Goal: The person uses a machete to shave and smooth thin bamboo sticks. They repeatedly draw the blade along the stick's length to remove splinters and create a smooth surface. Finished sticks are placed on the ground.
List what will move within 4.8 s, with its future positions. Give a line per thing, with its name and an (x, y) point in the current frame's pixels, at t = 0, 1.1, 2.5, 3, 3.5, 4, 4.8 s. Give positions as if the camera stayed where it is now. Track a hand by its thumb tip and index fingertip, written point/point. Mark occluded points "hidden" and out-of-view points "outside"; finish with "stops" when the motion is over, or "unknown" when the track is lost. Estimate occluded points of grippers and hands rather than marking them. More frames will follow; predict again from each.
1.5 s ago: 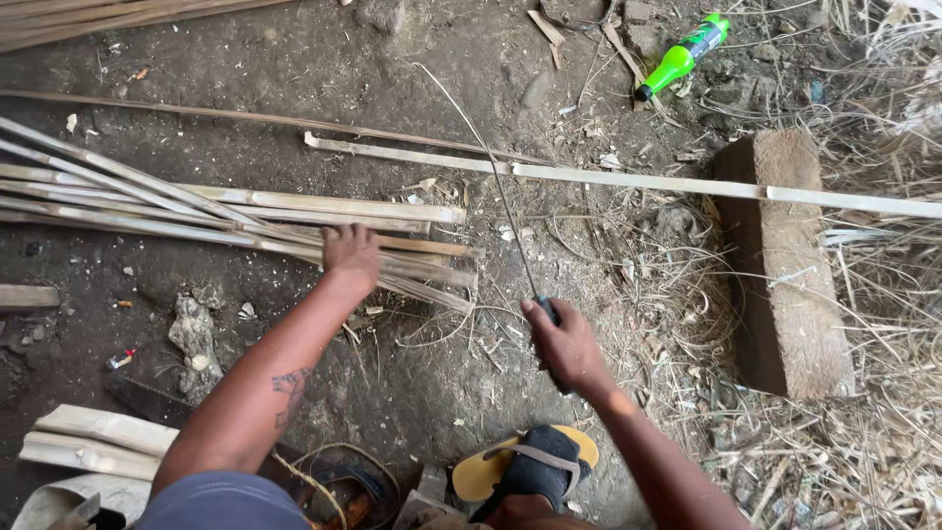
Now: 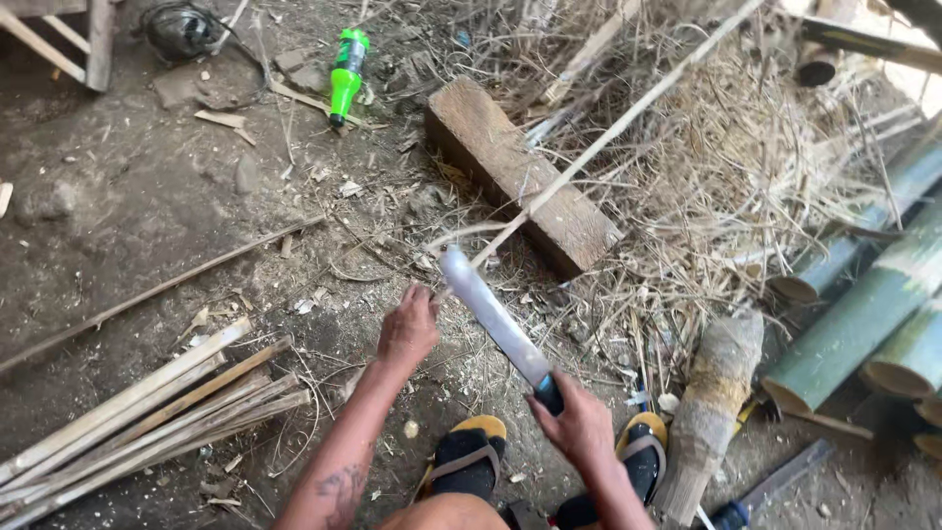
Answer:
machete with dark handle: (500, 327) (485, 317) (547, 279) (571, 281) (544, 285) (550, 279) (540, 285)
long thin pale bamboo strip: (589, 155) (581, 187) (538, 232) (619, 218) (584, 230) (562, 235) (532, 247)
left hand: (433, 308)/(427, 300) (414, 350)/(407, 358) (406, 316)/(397, 317) (447, 311)/(442, 313) (412, 318)/(405, 334) (399, 315)/(391, 327) (360, 332)/(355, 341)
right hand: (533, 396)/(559, 367) (550, 338)/(565, 326) (557, 359)/(582, 339) (575, 345)/(600, 346) (565, 345)/(583, 353) (568, 365)/(585, 358) (589, 345)/(606, 344)

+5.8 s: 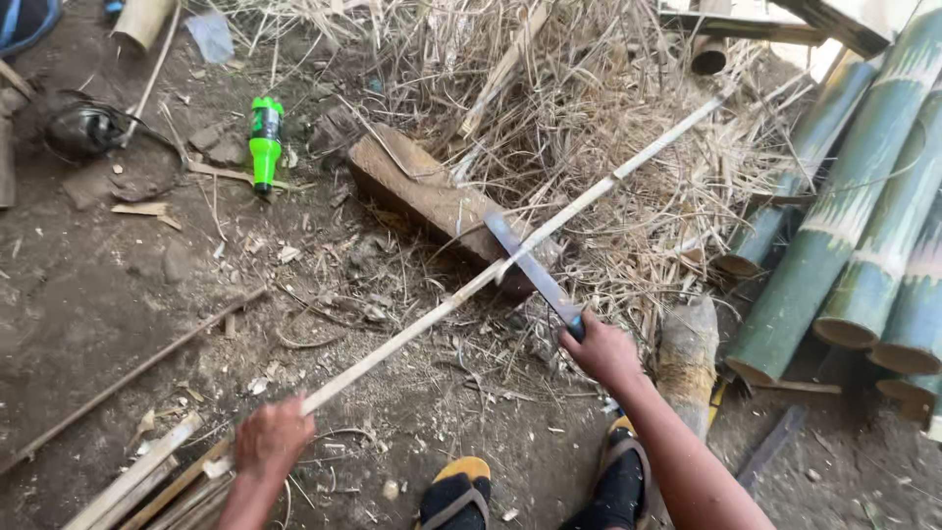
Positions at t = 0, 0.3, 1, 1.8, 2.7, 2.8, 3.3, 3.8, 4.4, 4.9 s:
machete with dark handle: (536, 274) (535, 276) (452, 350) (519, 286) (500, 280) (496, 292) (435, 342) (492, 273) (440, 314) (447, 311)
long thin pale bamboo strip: (478, 283) (492, 267) (437, 313) (430, 310) (381, 341) (371, 352) (382, 359) (336, 362) (331, 369) (305, 388)
left hand: (294, 400)/(293, 390) (418, 335)/(405, 335) (333, 391)/(321, 392) (348, 386)/(335, 376) (335, 379)/(332, 385) (336, 372)/(328, 376) (332, 381)/(326, 389) (301, 392)/(293, 383) (371, 338)/(363, 351) (330, 372)/(324, 378)
right hand: (555, 326)/(579, 324) (539, 333)/(551, 345) (515, 382)/(529, 364) (551, 333)/(571, 326) (522, 352)/(544, 349) (513, 353)/(530, 358) (490, 382)/(505, 370) (526, 340)/(541, 338) (487, 360)/(505, 357) (503, 358)/(515, 347)

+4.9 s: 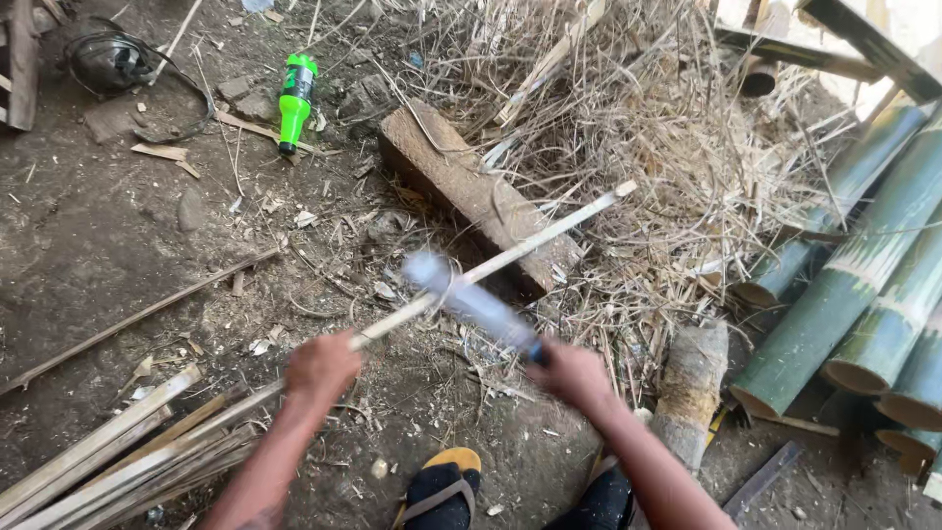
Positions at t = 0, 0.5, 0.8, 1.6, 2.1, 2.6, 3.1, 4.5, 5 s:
machete with dark handle: (477, 308) (480, 313) (549, 278) (546, 287) (501, 285) (555, 303) (563, 316) (578, 355) (611, 348)
long thin pale bamboo strip: (324, 362) (343, 366) (308, 384) (331, 367) (261, 206) (245, 199) (239, 215) (430, 304) (537, 232)
left hand: (350, 350)/(343, 355) (413, 327)/(404, 337) (358, 347)/(355, 357) (416, 304)/(433, 300) (391, 189)/(414, 223) (393, 184)/(412, 223) (394, 196)/(409, 228) (360, 323)/(350, 300) (454, 291)/(452, 259)
right hand: (527, 365)/(539, 355) (519, 369)/(539, 361) (557, 339)/(566, 349) (554, 354)/(584, 353) (538, 362)/(550, 351) (564, 374)/(572, 352) (578, 385)/(590, 361) (551, 401)/(558, 396) (552, 394)/(566, 389)

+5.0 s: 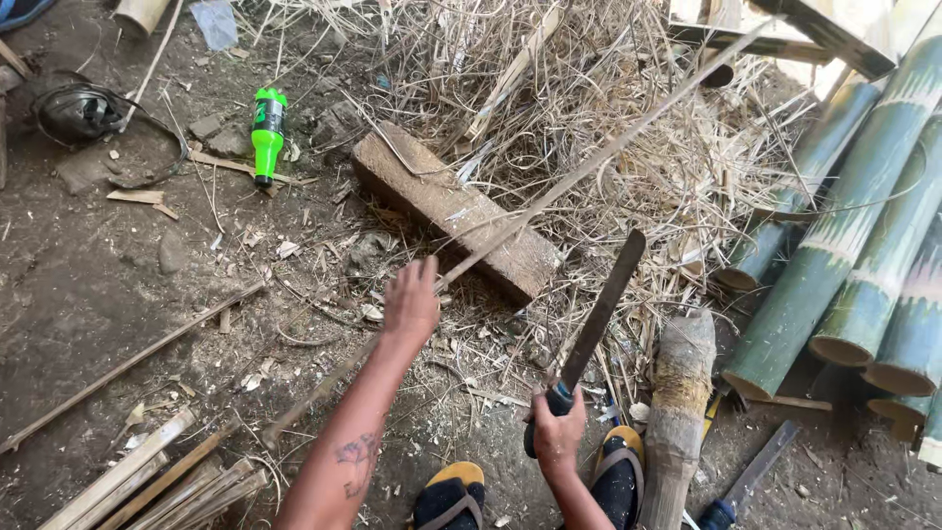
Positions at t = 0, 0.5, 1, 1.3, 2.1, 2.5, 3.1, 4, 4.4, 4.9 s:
machete with dark handle: (589, 339) (535, 306) (556, 282) (486, 324) (493, 281) (560, 233) (548, 240) (585, 222) (469, 323) (513, 284)
long thin pale bamboo strip: (508, 231) (508, 261) (502, 261) (498, 278) (488, 258) (504, 248) (486, 277) (469, 286) (511, 253) (491, 276)
left hand: (432, 297)/(427, 265) (407, 342)/(403, 347) (414, 333)/(410, 333) (410, 338)/(407, 348) (356, 381)/(355, 383) (337, 399)/(326, 394) (349, 395)/(339, 396) (296, 419)/(285, 425) (393, 341)/(387, 360) (372, 368)/(368, 366)
right hand: (535, 389)/(548, 383) (519, 379)/(541, 368) (583, 336)/(608, 335) (529, 372)/(554, 364) (522, 351)/(548, 343) (583, 296)/(603, 302) (563, 301)/(583, 306) (600, 283)/(619, 286) (516, 364)/(537, 352) (534, 345)/(557, 338)

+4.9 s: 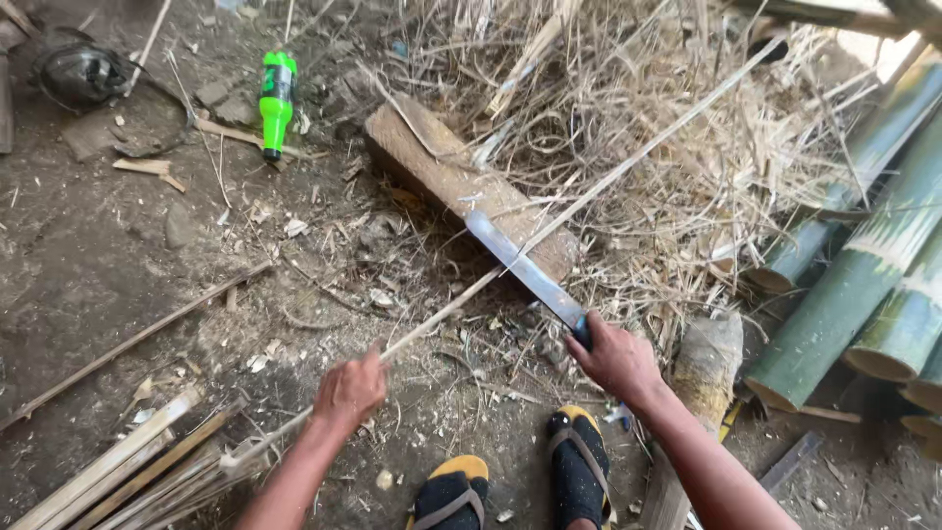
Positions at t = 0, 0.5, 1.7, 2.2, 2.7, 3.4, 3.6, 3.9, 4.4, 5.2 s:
machete with dark handle: (531, 277) (591, 226) (524, 277) (573, 254) (498, 315) (606, 234) (594, 253) (505, 299) (587, 244) (574, 258)
long thin pale bamboo strip: (508, 264) (493, 261) (499, 259) (467, 286) (413, 327) (406, 333) (404, 343) (417, 335) (372, 360) (356, 365)
left hand: (382, 353)/(379, 350) (340, 390)/(345, 400) (371, 365)/(357, 387) (389, 355)/(371, 333) (411, 328)/(402, 346) (376, 362)/(364, 374) (438, 317)/(433, 316) (439, 320)/(432, 339) (373, 358)/(368, 372) (331, 388)/(326, 393)
right hand: (550, 343)/(575, 336) (601, 295)/(621, 303) (553, 347)/(572, 350) (593, 319)/(619, 317) (560, 335)/(585, 343) (629, 282)/(652, 302) (605, 311)/(622, 333) (554, 343)/(579, 351) (598, 304)/(617, 327) (612, 306)/(631, 319)

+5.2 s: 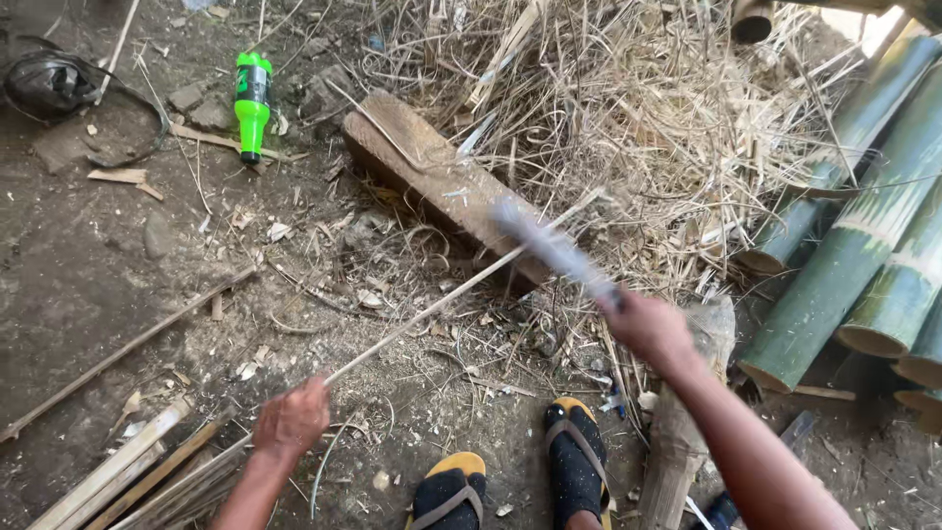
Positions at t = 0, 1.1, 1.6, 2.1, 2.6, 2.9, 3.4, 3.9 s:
machete with dark handle: (558, 255) (476, 316) (535, 261) (611, 221) (494, 293) (562, 246) (608, 224) (507, 283)
long thin pale bamboo strip: (346, 370) (407, 350) (361, 357) (328, 375) (397, 355) (366, 380) (342, 383) (341, 369)
left hand: (320, 393)/(316, 399) (427, 337)/(422, 347) (383, 357)/(372, 371) (329, 378)/(323, 389) (413, 334)/(410, 347) (376, 365)/(370, 385) (329, 384)/(325, 380) (336, 383)/(333, 398)
right hand: (597, 301)/(616, 313) (532, 348)/(559, 359) (555, 314)/(580, 324) (625, 280)/(639, 298) (523, 350)/(553, 356) (584, 302)/(606, 322) (625, 272)/(643, 293) (564, 322)/(582, 331)

